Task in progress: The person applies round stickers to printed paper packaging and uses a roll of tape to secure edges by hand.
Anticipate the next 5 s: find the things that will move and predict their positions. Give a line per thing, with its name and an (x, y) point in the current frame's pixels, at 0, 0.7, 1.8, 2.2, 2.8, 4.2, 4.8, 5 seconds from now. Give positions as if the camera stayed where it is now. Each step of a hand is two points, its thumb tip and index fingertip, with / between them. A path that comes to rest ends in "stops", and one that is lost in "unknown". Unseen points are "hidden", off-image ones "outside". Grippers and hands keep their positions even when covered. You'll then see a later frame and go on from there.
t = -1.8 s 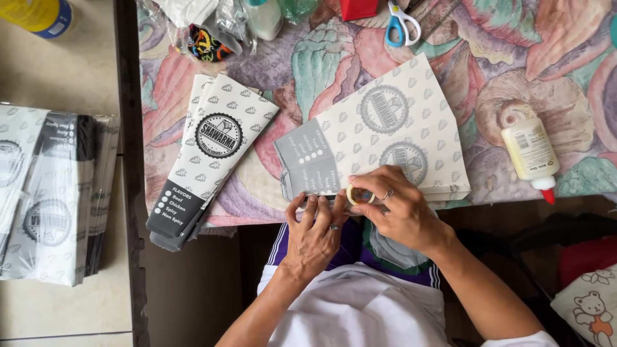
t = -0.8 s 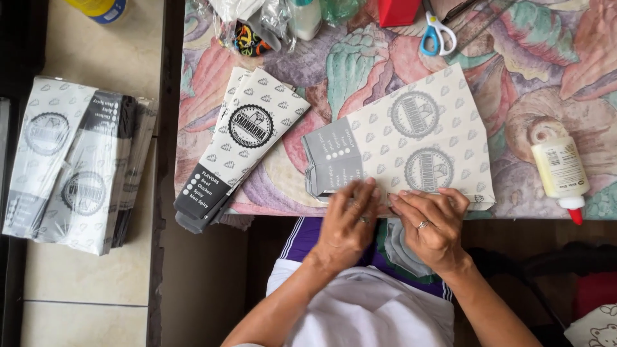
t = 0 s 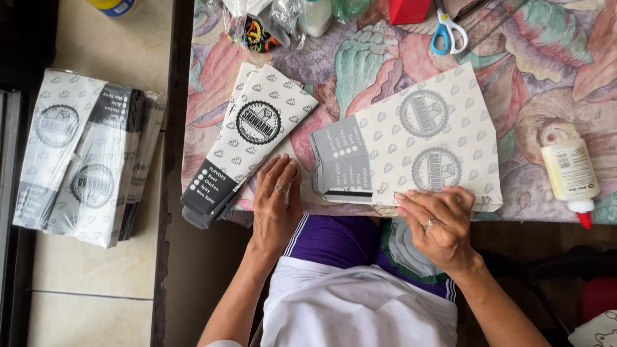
printed shawarma paper wrapper: (413, 147) (414, 146) (415, 143) (409, 143) (414, 167) (415, 172) stops
left hand: (298, 175)/(297, 163) (328, 194)/(327, 202) (382, 209)/(376, 186) (383, 209)/(372, 182) (380, 210)/(371, 182) (351, 184)/(355, 182) (351, 184)/(359, 180) (354, 185)/(362, 182)
right hand: (399, 204)/(398, 199) (398, 202)/(399, 195) (402, 188)/(394, 189) (394, 102)/(394, 91) (402, 177)/(396, 174) (468, 200)/(464, 201) (475, 203)/(471, 203) (475, 202)/(469, 202)

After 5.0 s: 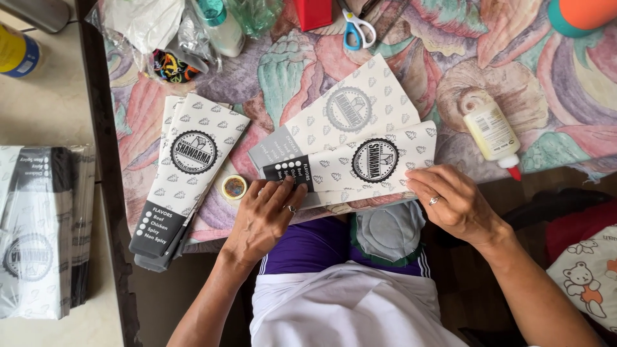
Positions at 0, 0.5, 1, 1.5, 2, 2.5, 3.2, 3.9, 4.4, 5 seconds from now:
small yellowish tape roll: (233, 187) (233, 187) (233, 187) (233, 187) (233, 187) (243, 180) (258, 170) (395, 127) (399, 153) (405, 187)
left hand: (296, 192)/(303, 188) (301, 194)/(310, 190) (314, 196)/(317, 190) (317, 214)/(327, 187) (334, 213)/(352, 183) (321, 214)/(339, 204) (333, 216)/(350, 191) (323, 213)/(354, 183) (322, 212)/(353, 185) (317, 210)/(354, 184)
right hand: (412, 182)/(406, 183) (412, 177)/(410, 178) (413, 182)/(407, 181) (425, 181)/(395, 182) (374, 171)/(356, 173) (233, 188)/(224, 196) (255, 177)/(248, 172) (400, 141)/(393, 132) (308, 165)/(296, 162) (400, 198)/(399, 188)

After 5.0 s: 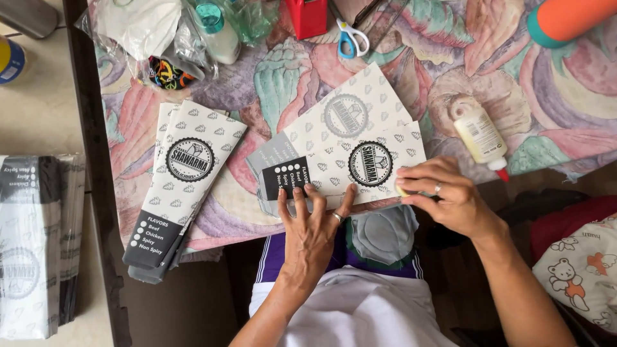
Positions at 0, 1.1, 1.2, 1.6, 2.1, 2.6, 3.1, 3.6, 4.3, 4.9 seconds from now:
small yellowish tape roll: (404, 188) (451, 152) (451, 152) (451, 152) (416, 138) (352, 142) (332, 146) (341, 147) (353, 148) (360, 139)
left hand: (317, 214)/(354, 187) (309, 214)/(355, 184) (311, 214)/(355, 184) (347, 210)/(375, 185) (351, 207)/(374, 187) (342, 208)/(373, 187) (345, 207)/(373, 186) (347, 208)/(372, 187) (340, 216)/(367, 191) (339, 217)/(365, 194)
right hand: (399, 199)/(398, 189) (413, 182)/(415, 181) (413, 182)/(414, 182) (414, 183)/(411, 182) (405, 148)/(407, 133) (357, 155)/(351, 151) (341, 163)/(338, 156) (340, 154)/(337, 149) (353, 159)/(347, 149) (359, 153)/(352, 139)

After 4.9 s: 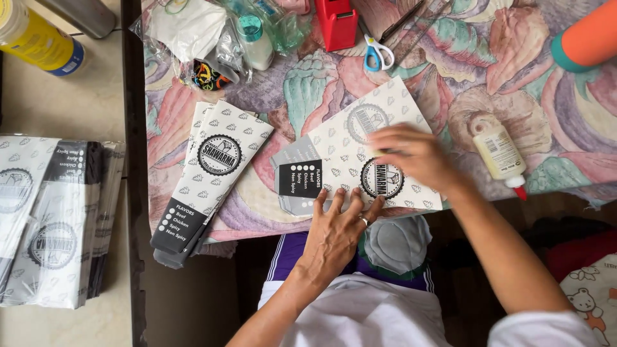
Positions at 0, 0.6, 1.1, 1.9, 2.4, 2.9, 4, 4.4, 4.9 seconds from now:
small yellowish tape roll: (380, 148) (450, 150) (451, 148) (455, 144) stops
printed shawarma paper wrapper: (359, 181) (356, 182) (208, 171) stops
printed shawarma paper wrapper: (357, 142) (357, 142) (357, 142) (363, 155) stops
left hand: (353, 223)/(381, 202) (353, 201)/(396, 201) (194, 175)/(192, 171) (266, 191)/(247, 169) (337, 212)/(329, 199) stops
right hand: (377, 162)/(371, 149) (444, 155)/(445, 140) (442, 157)/(446, 141) (390, 204)/(386, 198) (391, 203)/(388, 197) (391, 203)/(387, 198) (390, 199)/(387, 197) stops

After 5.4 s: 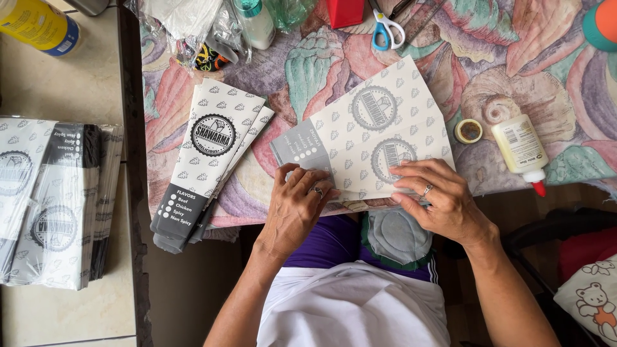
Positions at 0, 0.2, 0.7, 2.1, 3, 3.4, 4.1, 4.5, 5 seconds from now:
left hand: (339, 188)/(330, 187) (339, 186)/(328, 188) (340, 198)/(328, 187) (332, 194)/(329, 193) (329, 188)/(326, 191) (327, 193)/(321, 191) (300, 191)/(301, 193) (292, 201)/(286, 190) (299, 199)/(298, 199)
right hand: (391, 191)/(395, 188) (392, 186)/(395, 186) (391, 184)/(395, 186) (391, 182)/(396, 183) (380, 190)/(383, 185) (342, 193)/(342, 196) (337, 193)/(338, 192) (342, 191)/(341, 196) (340, 191)/(342, 196)

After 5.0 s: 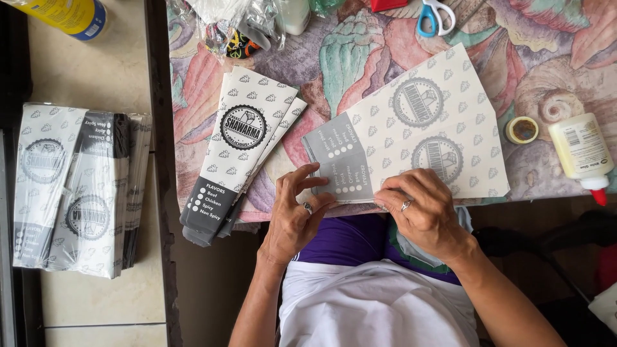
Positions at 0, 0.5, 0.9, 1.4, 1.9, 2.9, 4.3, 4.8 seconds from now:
left hand: (333, 198)/(332, 199) (339, 203)/(331, 200) (337, 193)/(331, 198) (340, 191)/(330, 197) (343, 194)/(331, 199) (333, 218)/(383, 198) (339, 208)/(413, 197) (346, 212)/(412, 193)
right hand: (379, 193)/(381, 198) (378, 188)/(382, 195) (377, 186)/(380, 192) (378, 187)/(379, 191) (382, 190)/(384, 196) (408, 189)/(414, 190) (431, 189)/(442, 191) (458, 189)/(470, 192)

